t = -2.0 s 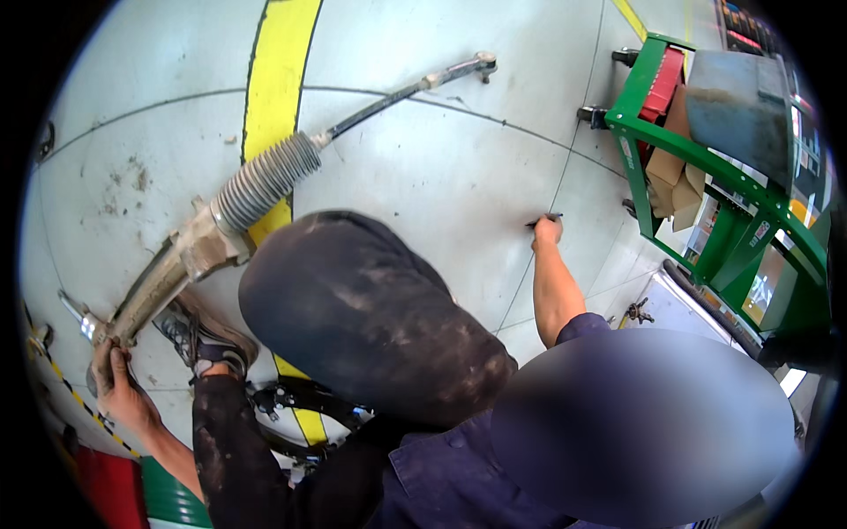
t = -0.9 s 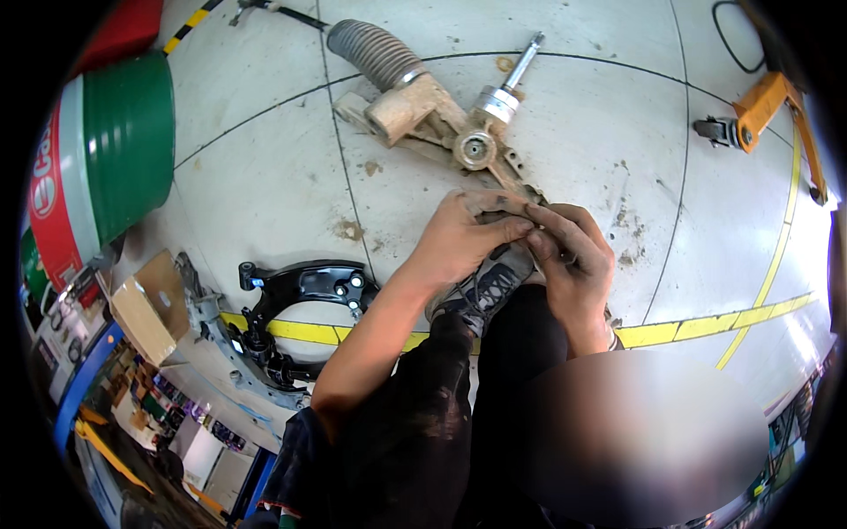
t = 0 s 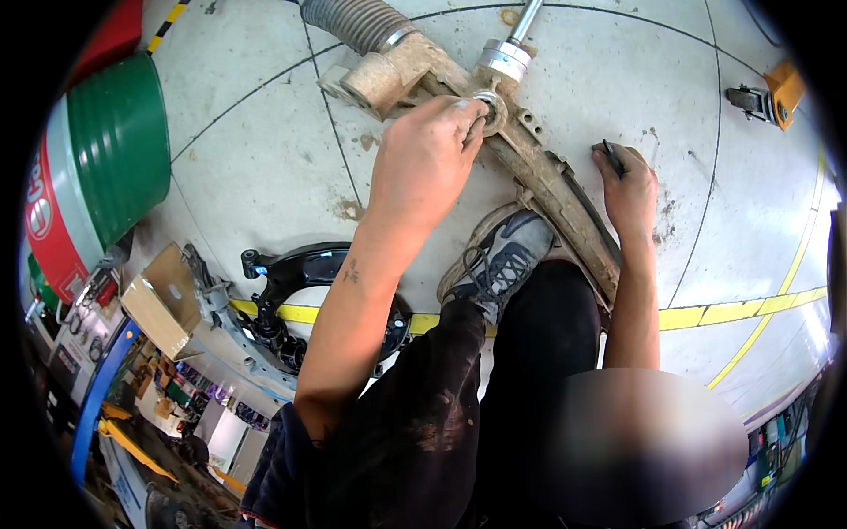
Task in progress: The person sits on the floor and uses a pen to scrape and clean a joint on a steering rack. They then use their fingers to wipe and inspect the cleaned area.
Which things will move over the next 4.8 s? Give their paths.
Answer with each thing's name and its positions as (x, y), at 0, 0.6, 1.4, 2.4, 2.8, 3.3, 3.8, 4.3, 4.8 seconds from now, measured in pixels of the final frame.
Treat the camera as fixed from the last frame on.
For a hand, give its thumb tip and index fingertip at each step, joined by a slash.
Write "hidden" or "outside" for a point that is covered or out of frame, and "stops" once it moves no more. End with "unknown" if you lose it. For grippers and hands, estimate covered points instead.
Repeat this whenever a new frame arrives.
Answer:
blue and black pen: (613, 159) (633, 157) (619, 92) (677, 157) (634, 159) (632, 165) (659, 167) (653, 164) (638, 164)
left hand: (477, 125)/(477, 112) (471, 112)/(469, 104) (490, 118)/(478, 105) (479, 115)/(463, 103) (412, 118)/(408, 97) (447, 125)/(444, 102) (475, 113)/(469, 98) (465, 112)/(471, 96) (483, 114)/(473, 99)
right hand: (600, 153)/(607, 147) (619, 152)/(626, 142) (653, 107)/(599, 76) (659, 141)/(661, 109) (589, 153)/(659, 129) (598, 154)/(635, 124) (629, 147)/(666, 123) (625, 148)/(659, 122) (617, 141)/(634, 118)

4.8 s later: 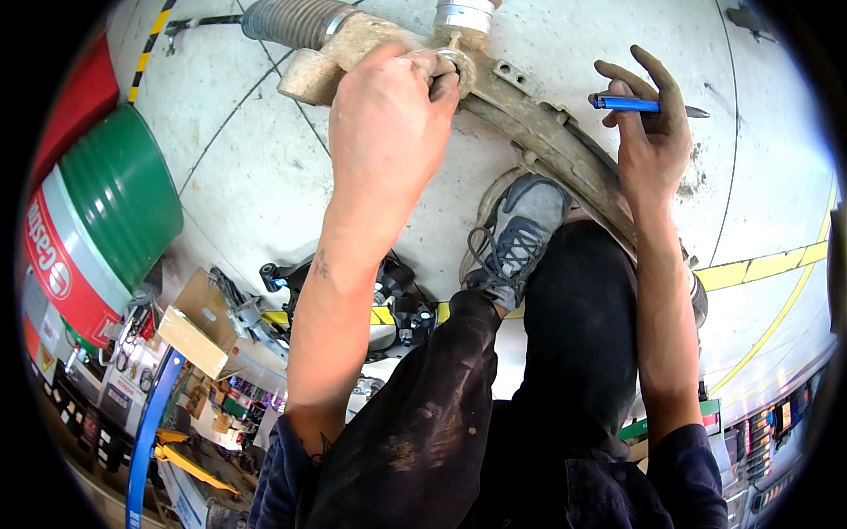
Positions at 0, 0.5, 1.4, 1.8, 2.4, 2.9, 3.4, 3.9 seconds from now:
blue and black pen: (646, 106) (651, 105) (544, 122) (540, 118) (535, 104) (546, 100) (544, 126) (533, 121)
left hand: (448, 82)/(435, 69) (438, 79)/(422, 71) (425, 114)/(436, 87) (417, 114)/(434, 82) (426, 115)/(438, 84) (421, 108)/(440, 78) (437, 147)/(445, 92) (440, 156)/(443, 93)
right hand: (615, 82)/(629, 52) (640, 82)/(634, 52) (497, 99)/(508, 88) (493, 101)/(506, 92) (490, 84)/(500, 89) (504, 78)/(513, 86) (504, 98)/(509, 92) (501, 109)/(503, 94)

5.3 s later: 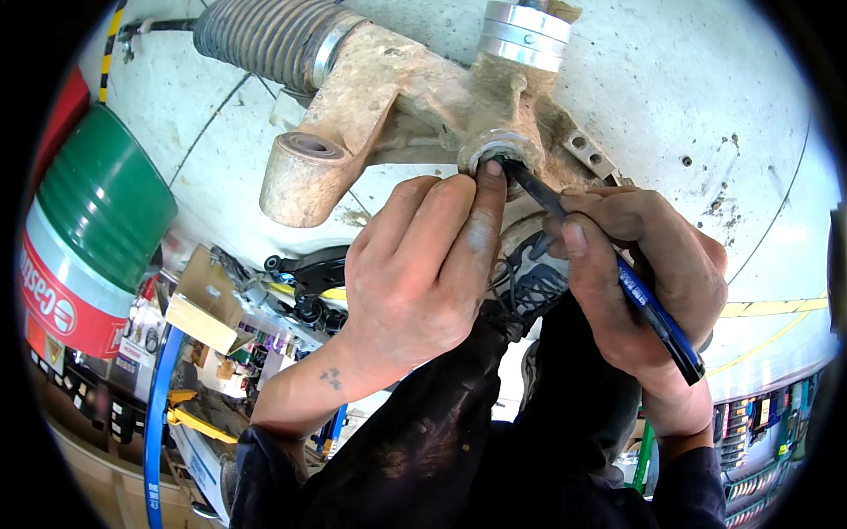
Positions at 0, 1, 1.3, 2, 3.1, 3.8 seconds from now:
blue and black pen: (614, 264) (615, 268) (618, 259) (642, 240) (648, 236) (616, 247)
left hand: (473, 223)/(488, 166) (471, 215)/(481, 174) (468, 227)/(482, 170) (467, 240)/(472, 199) (462, 249)/(492, 180) (465, 248)/(491, 176)
right hand: (575, 225)/(577, 209) (576, 243)/(583, 214) (572, 228)/(579, 206) (597, 200)/(595, 192) (605, 198)/(598, 194) (575, 216)/(584, 206)

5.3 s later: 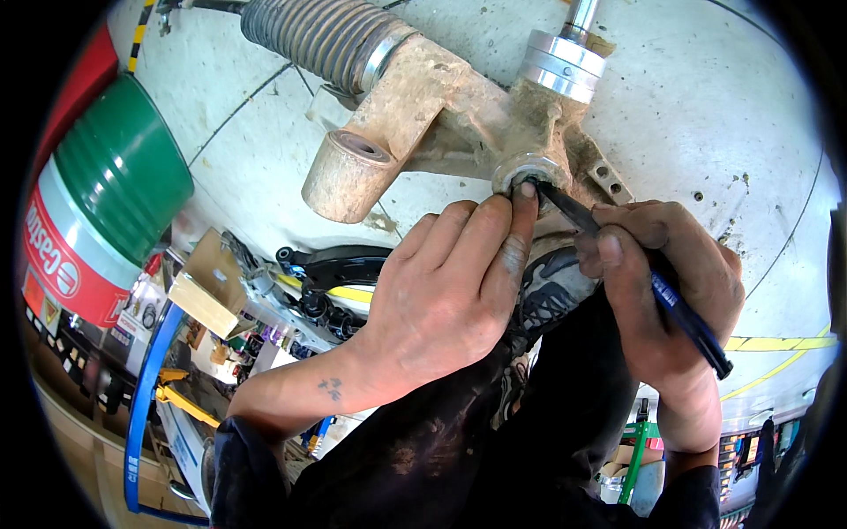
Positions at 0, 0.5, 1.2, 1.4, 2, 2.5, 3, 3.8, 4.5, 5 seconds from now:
blue and black pen: (642, 274) (610, 287) (585, 294) (590, 295) (590, 294) (596, 292) (596, 293) (800, 220) (765, 169) (765, 169)
left hand: (474, 269)/(518, 192) (472, 262)/(511, 192) (498, 291)/(497, 197) (502, 317)/(497, 212) (503, 310)/(498, 199) (500, 313)/(486, 207) (491, 293)/(509, 183) (473, 280)/(515, 183) (479, 270)/(517, 185) (494, 187)/(513, 140)
right hand: (610, 239)/(607, 231) (569, 256)/(584, 242) (553, 258)/(580, 248) (549, 257)/(581, 247) (564, 260)/(581, 244) (552, 255)/(583, 244) (562, 265)/(579, 247) (785, 193)/(780, 179) (765, 186)/(770, 159) (750, 182)/(760, 156)

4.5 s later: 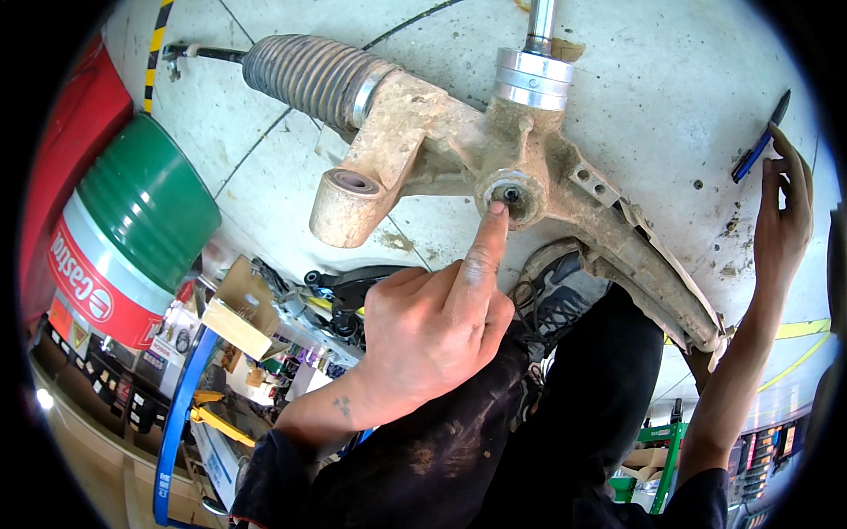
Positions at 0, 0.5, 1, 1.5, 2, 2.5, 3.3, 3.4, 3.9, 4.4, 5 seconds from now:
dirty metal steering rack: (589, 214) (589, 214) (589, 214) (589, 214) (589, 214) (589, 214) (620, 293) (624, 291) (623, 289) (621, 282) (620, 264)
small black rubber plug: (697, 184) (697, 184) (697, 184) (697, 184) (697, 184) (697, 184) (677, 205) (666, 217) (583, 276) (579, 256) (582, 253)
left hand: (479, 280)/(502, 199) (483, 203)/(492, 157) (478, 208)/(474, 188) (480, 194)/(480, 179) (438, 188)/(431, 168) (352, 90)/(352, 82) (491, 227)/(528, 205) (497, 227)/(531, 209) (498, 210)/(525, 203) (492, 208)/(517, 202) unknown
right hand: (768, 162)/(769, 132) (751, 160)/(757, 130) (767, 177)/(772, 150) (768, 177)/(774, 147) (765, 175)/(775, 149) (720, 184)/(726, 169) (685, 214)/(688, 200) (673, 228)/(677, 214) (602, 281)/(603, 264) (600, 266)/(611, 240) (595, 258)/(609, 197)

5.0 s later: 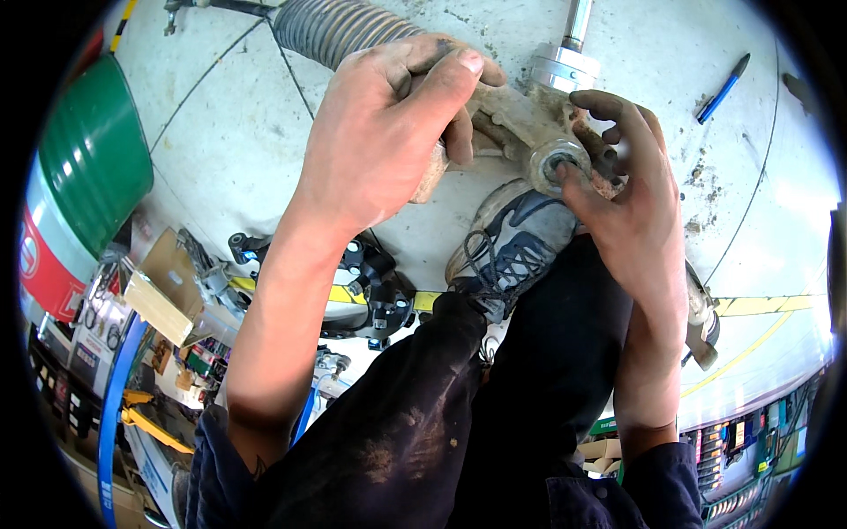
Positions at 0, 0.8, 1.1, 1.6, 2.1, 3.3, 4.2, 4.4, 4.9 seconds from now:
dirty metal steering rack: (601, 175) (594, 155) (597, 152) (648, 209) stops
small black rubber plug: (557, 165) (551, 162) (660, 159) (750, 168) stops
right hand: (572, 174)/(587, 105) (577, 184)/(580, 172) (566, 200)/(576, 195) (749, 187)/(752, 181) (691, 185)/(696, 173) (634, 329)/(635, 338) stops

